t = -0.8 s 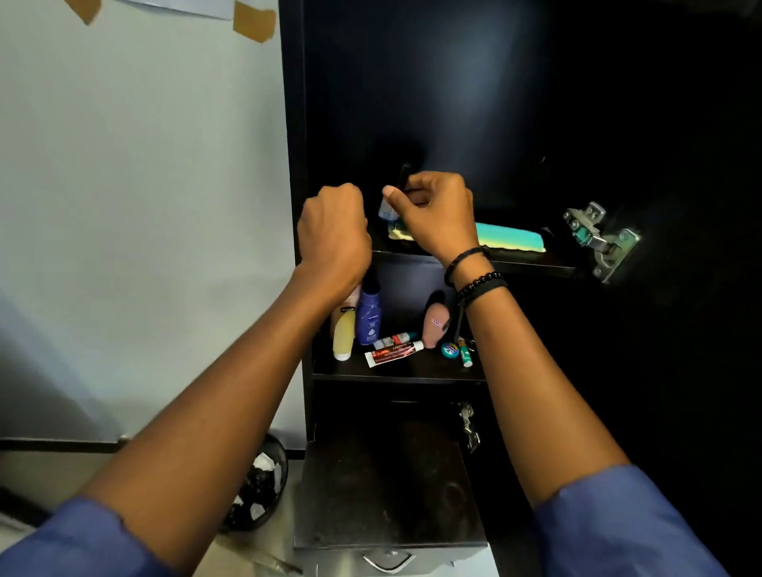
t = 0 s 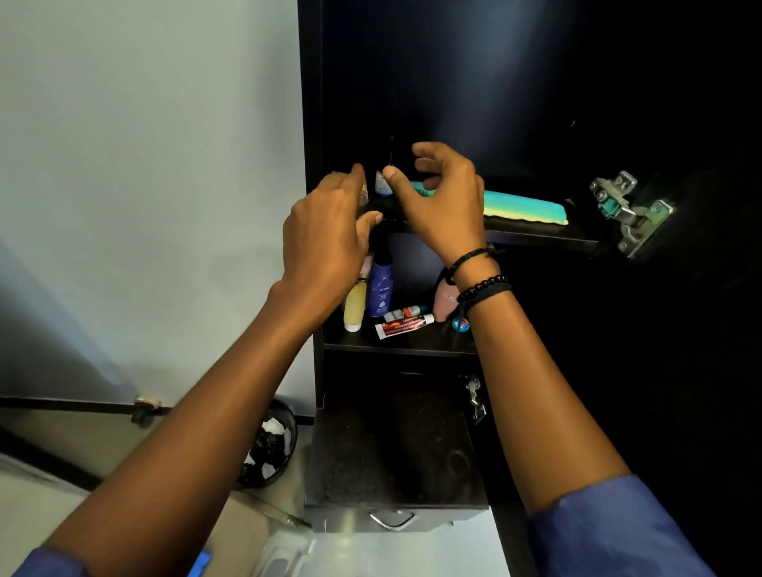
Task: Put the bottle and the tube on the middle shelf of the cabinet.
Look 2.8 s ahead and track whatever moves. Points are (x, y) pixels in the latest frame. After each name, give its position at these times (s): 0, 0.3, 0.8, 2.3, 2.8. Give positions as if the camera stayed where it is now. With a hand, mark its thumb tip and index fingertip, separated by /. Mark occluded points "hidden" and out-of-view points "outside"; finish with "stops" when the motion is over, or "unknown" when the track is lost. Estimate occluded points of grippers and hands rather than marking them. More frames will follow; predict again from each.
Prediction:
black mirrored cabinet door: (691, 309) (691, 309) (691, 309) (448, 281) (466, 215)
left hand: (381, 207)/(363, 163) (387, 301)/(376, 253) (496, 529)/(494, 455) (340, 411)/(334, 369) (302, 305)/(288, 276)
right hand: (389, 166)/(413, 147) (421, 277)/(465, 245) (552, 573)/(609, 575) (323, 465)/(343, 449) (305, 365)/(332, 352)

